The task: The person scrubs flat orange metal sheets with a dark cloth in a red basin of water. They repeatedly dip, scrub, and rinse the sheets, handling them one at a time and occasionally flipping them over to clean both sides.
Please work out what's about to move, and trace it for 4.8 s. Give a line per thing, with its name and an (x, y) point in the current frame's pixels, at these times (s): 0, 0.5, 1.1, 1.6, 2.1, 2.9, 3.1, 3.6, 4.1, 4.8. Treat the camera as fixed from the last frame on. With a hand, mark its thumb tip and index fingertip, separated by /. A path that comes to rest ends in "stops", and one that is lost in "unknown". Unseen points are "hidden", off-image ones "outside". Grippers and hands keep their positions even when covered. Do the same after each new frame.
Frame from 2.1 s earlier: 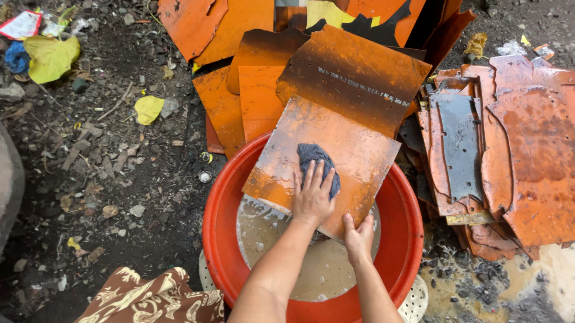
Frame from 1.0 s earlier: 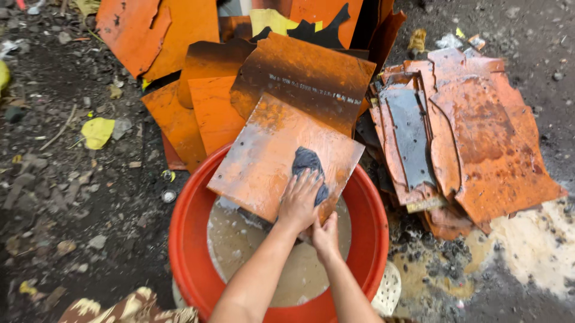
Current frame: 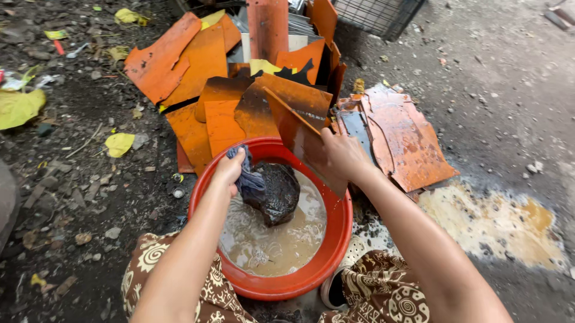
square orange metal sheet: (305, 144) (289, 159) (298, 157) (295, 163) (291, 170) (287, 174) (284, 181) (289, 184) (292, 174) (287, 178)
dark blue-gray cloth: (249, 178) (234, 169) (261, 161) (286, 161) (293, 176) (293, 168) (294, 182) (258, 176) (246, 165) (265, 148)
left hand: (240, 151)/(244, 153) (214, 140)/(226, 144) (257, 130)/(260, 133) (286, 144)/(286, 137) (258, 157)/(254, 153) (306, 179)/(307, 161) (304, 194)/(304, 176) (267, 182)/(262, 175) (250, 177)/(246, 165) (271, 156)/(266, 145)
right hand: (326, 152)/(332, 144) (287, 198)/(285, 190) (302, 221)/(303, 203) (315, 192)/(322, 178) (317, 190)/(326, 177) (319, 187)/(311, 186) (320, 185)/(314, 183) (318, 191)/(316, 188) (319, 193)/(322, 188) (315, 194)/(317, 190)

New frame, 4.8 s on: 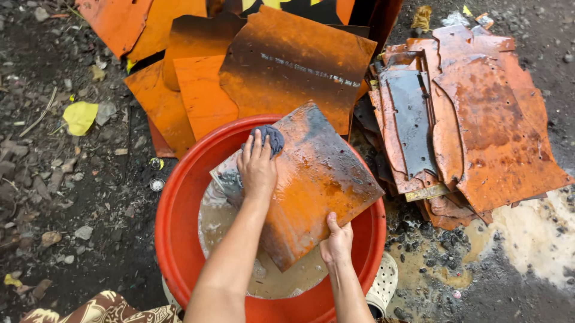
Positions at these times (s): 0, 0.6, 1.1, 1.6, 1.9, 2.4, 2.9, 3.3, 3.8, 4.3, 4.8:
square orange metal sheet: (297, 184) (292, 190) (291, 190) (289, 187) (287, 186) (287, 187) (282, 183) (278, 180) (277, 178) (290, 179) (297, 180)
dark blue-gray cloth: (267, 141) (277, 119) (283, 108) (312, 209) (292, 144) (337, 197) (291, 207) (333, 170) (343, 169) (316, 265) (307, 262)
left hand: (273, 156)/(268, 139) (282, 135)/(277, 115) (281, 123)/(282, 104) (303, 222)/(316, 205) (293, 158)/(299, 140) (331, 222)/(339, 186) (289, 230)/(276, 178) (288, 245)/(273, 181) (288, 242)/(275, 181) (290, 226)/(281, 171) (267, 246)/(269, 228)
right hand: (333, 212)/(337, 202) (330, 213)/(335, 203) (329, 211)/(332, 201) (333, 210)/(335, 198) (327, 208)/(332, 197) (335, 213)/(346, 199) (286, 221)/(294, 196) (313, 174)/(343, 157) (341, 166)/(357, 151) (319, 260)/(331, 252) (292, 293)/(289, 272)

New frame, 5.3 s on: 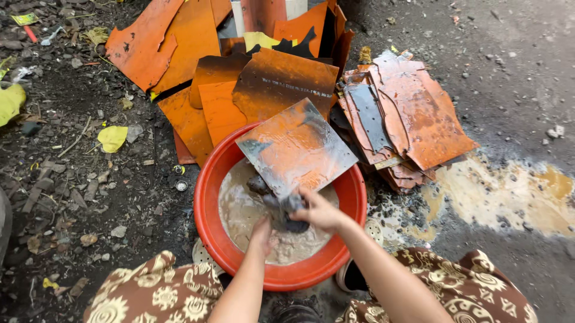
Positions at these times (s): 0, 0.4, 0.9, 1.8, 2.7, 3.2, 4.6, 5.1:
square orange metal sheet: (297, 150) (297, 150) (297, 150) (292, 159) (294, 157) (294, 159) (290, 156) (291, 161)
dark blue-gray cloth: (289, 212) (299, 157) (285, 160) (254, 150) (248, 145) (287, 177) (294, 127) (255, 155)
left hand: (271, 213)/(274, 214) (291, 146)/(282, 141) (284, 146)/(281, 148) (262, 158)/(255, 151) (252, 149)/(245, 144) (313, 182)/(307, 173) (316, 126)/(308, 121) (265, 158)/(253, 153)
right hand: (294, 217)/(290, 200) (313, 158)/(319, 149) (325, 163)/(333, 150) (319, 177)/(328, 169) stops

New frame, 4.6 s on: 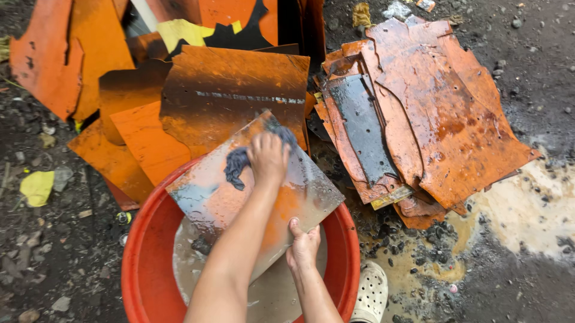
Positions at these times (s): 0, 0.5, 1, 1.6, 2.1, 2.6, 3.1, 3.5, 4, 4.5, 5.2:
square orange metal sheet: (256, 193) (255, 206) (253, 208) (253, 205) (254, 198) (253, 193) (255, 195) (256, 191) (267, 194) (254, 212) (243, 201)
dark blue-gray cloth: (258, 152) (204, 204) (218, 224) (222, 213) (212, 160) (226, 149) (265, 192) (259, 151) (302, 189) (272, 199) (289, 202)
left hand: (289, 145)/(277, 139) (218, 205)/(202, 201) (239, 215)/(228, 212) (244, 206)/(232, 203) (233, 138)/(220, 138) (250, 129)/(238, 128) (298, 202)/(289, 191) (293, 144)/(282, 137) (304, 221)/(303, 189) (273, 260)/(238, 212) (273, 258)/(235, 210)
right hand: (291, 219)/(305, 208) (292, 219)/(306, 207) (293, 224)/(306, 210) (290, 224)/(305, 211) (290, 223)/(306, 212) (289, 222)/(305, 212) (290, 221)/(306, 211) (290, 220)/(305, 211) (307, 219)/(323, 209) (270, 209)/(277, 190) (296, 195)/(305, 194)

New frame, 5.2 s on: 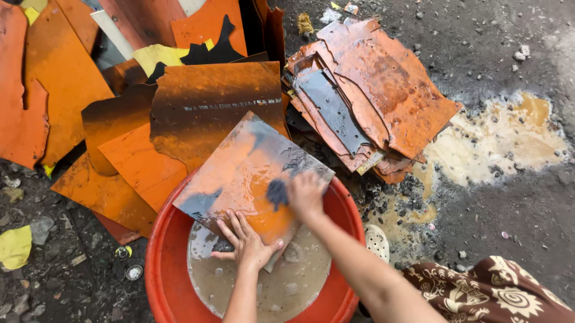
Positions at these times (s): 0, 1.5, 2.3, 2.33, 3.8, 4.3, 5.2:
square orange metal sheet: (254, 188) (259, 198) (257, 217) (257, 217) (250, 192) (251, 190) (255, 197)
dark blue-gray cloth: (282, 191) (296, 273) (256, 299) (256, 295) (215, 220) (234, 199) (274, 173)
left hand: (282, 244)/(235, 213) (264, 234)/(238, 212) (238, 282)/(252, 275) (237, 278)/(254, 273) (270, 254)/(211, 243) (273, 259)/(211, 243) (274, 262)/(213, 242)
right hand: (287, 183)/(294, 180) (305, 268)/(308, 259) (264, 318)/(262, 307) (263, 318)/(261, 305) (236, 246)/(229, 227) (238, 205)/(230, 187) (305, 143)/(310, 132)

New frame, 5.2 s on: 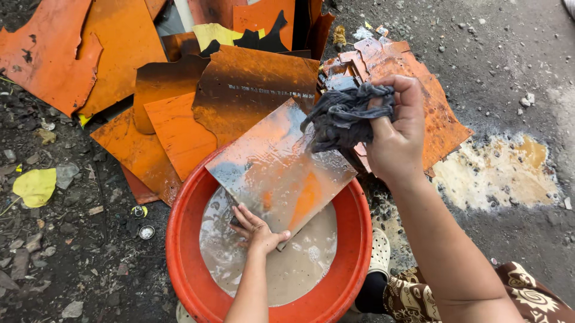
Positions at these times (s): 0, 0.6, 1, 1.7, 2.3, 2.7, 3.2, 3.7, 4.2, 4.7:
square orange metal sheet: (281, 173) (280, 172) (278, 170) (277, 163) (276, 160) (274, 163) (271, 165) (270, 164) (286, 170) (287, 166)
dark blue-gray cloth: (346, 117) (392, 50) (291, 176) (287, 135) (283, 135) (273, 186) (276, 193) (284, 164) (269, 213) (270, 208)
left hand: (290, 234)/(237, 208) (289, 233)/(235, 207) (288, 231)/(236, 205) (290, 227)/(236, 203) (289, 227)/(236, 204) (288, 229)/(233, 205) (285, 226)/(231, 206) (286, 226)/(234, 206) (265, 220)/(239, 207) (253, 179)/(239, 192)
right hand: (372, 99)/(380, 89) outside (313, 157)/(307, 141) (280, 149)/(282, 130) (278, 137)/(276, 126) (284, 193)/(272, 182) (283, 201)/(277, 192) (285, 178)/(282, 164) (273, 211)/(269, 203) (268, 220)/(265, 213)

